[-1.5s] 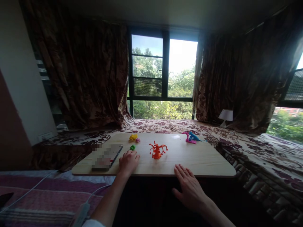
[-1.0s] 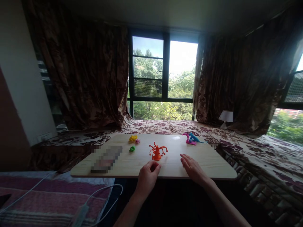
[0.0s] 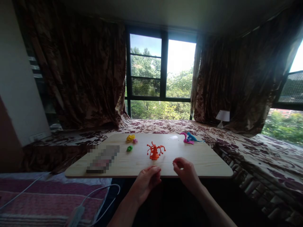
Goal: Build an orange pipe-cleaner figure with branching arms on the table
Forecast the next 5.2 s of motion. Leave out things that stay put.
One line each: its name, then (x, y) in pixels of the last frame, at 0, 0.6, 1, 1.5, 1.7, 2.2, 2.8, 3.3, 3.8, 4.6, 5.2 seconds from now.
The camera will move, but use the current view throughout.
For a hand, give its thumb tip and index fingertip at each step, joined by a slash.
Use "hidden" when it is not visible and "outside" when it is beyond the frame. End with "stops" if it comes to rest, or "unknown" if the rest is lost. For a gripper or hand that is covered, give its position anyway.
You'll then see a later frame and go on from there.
small orange lump: (160, 169) (140, 156) stops
thin orange arm piece: (174, 163) hidden hidden hidden (167, 165) (169, 166) (174, 165) (167, 167) (166, 169) (167, 168) (176, 166)
left hand: (157, 167)/(159, 169) (140, 158)/(141, 156) (138, 159)/(140, 154) (138, 158)/(139, 153) (138, 158)/(139, 153) (155, 165)/(158, 161) (174, 164)/(175, 166) (166, 167)/(168, 168) (167, 169)/(169, 169) (165, 169)/(169, 172) (176, 167)/(177, 170)
right hand: (175, 164)/(174, 164) (174, 170)/(169, 168) (173, 183)/(167, 168) (175, 182)/(167, 168) (174, 176)/(168, 163) (181, 181)/(172, 162) (182, 163)/(181, 165) (172, 167)/(168, 166) (170, 171)/(168, 169) (171, 168)/(168, 168) (185, 163)/(182, 162)

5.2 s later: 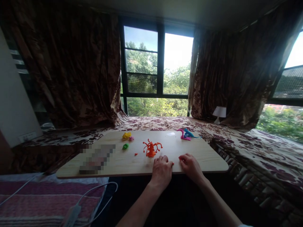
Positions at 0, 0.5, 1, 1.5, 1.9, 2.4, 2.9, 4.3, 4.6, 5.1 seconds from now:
thin orange arm piece: (173, 164) (174, 164) (175, 164) (176, 164) (172, 168) (171, 166) (172, 171) (170, 165) (165, 165) (151, 145)
left hand: (173, 165)/(174, 167) (181, 176)/(178, 164) (178, 173)/(180, 166) (175, 163)/(177, 166) (171, 167)/(174, 170) (171, 167)/(175, 169) (170, 169)/(174, 171) (165, 170)/(168, 168) (161, 169)/(164, 166) (143, 160)/(146, 157)
right hand: (182, 160)/(179, 160) (183, 161)/(180, 160) (183, 161)/(180, 160) (182, 162)/(178, 160) (176, 168)/(170, 164) (175, 170)/(170, 165) (176, 172)/(171, 168) (171, 168)/(169, 160) (165, 168)/(164, 167) (151, 145)/(150, 145)

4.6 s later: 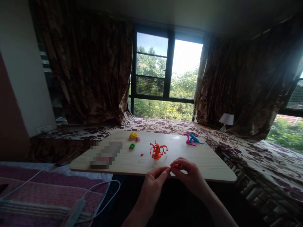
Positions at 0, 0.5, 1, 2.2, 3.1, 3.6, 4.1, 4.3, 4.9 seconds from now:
thin orange arm piece: (173, 167) (158, 146) hidden hidden hidden hidden hidden hidden hidden
left hand: (169, 170)/(171, 168) (151, 160)/(153, 158) (156, 162)/(160, 157) (160, 161)/(159, 151) (160, 160)/(159, 150) (159, 162)/(159, 151) (158, 164)/(157, 154) (157, 165)/(158, 158) (141, 153)/(140, 153)
right hand: (173, 170)/(172, 169) (158, 146)/(157, 146) (157, 146)/(155, 146) (157, 147)/(156, 147) (159, 147)/(155, 147) (161, 145)/(156, 144) (168, 142)/(163, 142) (166, 144)/(163, 143) (178, 153)/(175, 153)

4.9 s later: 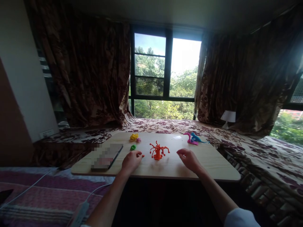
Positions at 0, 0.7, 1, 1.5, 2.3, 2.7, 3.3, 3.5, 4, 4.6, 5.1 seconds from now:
left hand: (141, 155)/(141, 155) (162, 167)/(161, 157) (163, 166)/(161, 154) (162, 163)/(160, 155) (158, 154)/(157, 154) (156, 151)/(159, 151) (156, 150)/(157, 151) stops
right hand: (180, 154)/(176, 154) (178, 167)/(174, 165) (178, 167)/(173, 165) (173, 151)/(169, 150) (160, 151)/(156, 150) (160, 150)/(157, 151) (160, 149)/(158, 150) (162, 150)/(158, 151) (163, 145)/(159, 146) (158, 147)/(156, 148) (158, 148)/(156, 149)

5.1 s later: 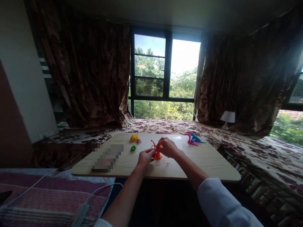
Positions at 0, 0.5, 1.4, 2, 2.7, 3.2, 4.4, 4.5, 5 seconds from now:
left hand: (158, 149)/(157, 150) (157, 149)/(157, 151) (143, 155)/(142, 154) (168, 164)/(169, 167) (149, 169)/(152, 166) (146, 171)/(151, 167) (145, 173)/(149, 169) (145, 173)/(150, 168) (146, 172)/(151, 167)
right hand: (159, 148)/(157, 149) (158, 148)/(157, 149) (184, 157)/(181, 156) (168, 171)/(165, 165) (184, 171)/(180, 168) (179, 188)/(177, 171) (181, 182)/(176, 167) (185, 180)/(180, 166) (184, 181)/(178, 166)

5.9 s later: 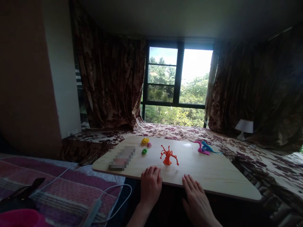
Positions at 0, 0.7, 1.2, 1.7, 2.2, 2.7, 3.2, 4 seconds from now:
orange branching figure: (168, 157) (168, 157) (168, 157) (169, 155) (171, 155) (173, 155) (174, 143) (172, 136)
small orange lump: hidden hidden hidden (200, 175) (199, 160) (198, 160) (195, 157) (179, 137)
left hand: (159, 174)/(163, 170) (161, 173)/(164, 169) (169, 171)/(169, 166) (171, 163)/(169, 162) (168, 149)/(162, 145) (178, 152)/(172, 140) (175, 139)/(174, 136) (168, 128)/(168, 129)
right hand: (190, 198)/(184, 178) (194, 192)/(189, 173) (189, 189)/(189, 175) (202, 176)/(199, 177) (200, 162)/(197, 162) (200, 161)/(197, 162) (197, 155)/(194, 158) (180, 136)/(178, 138)

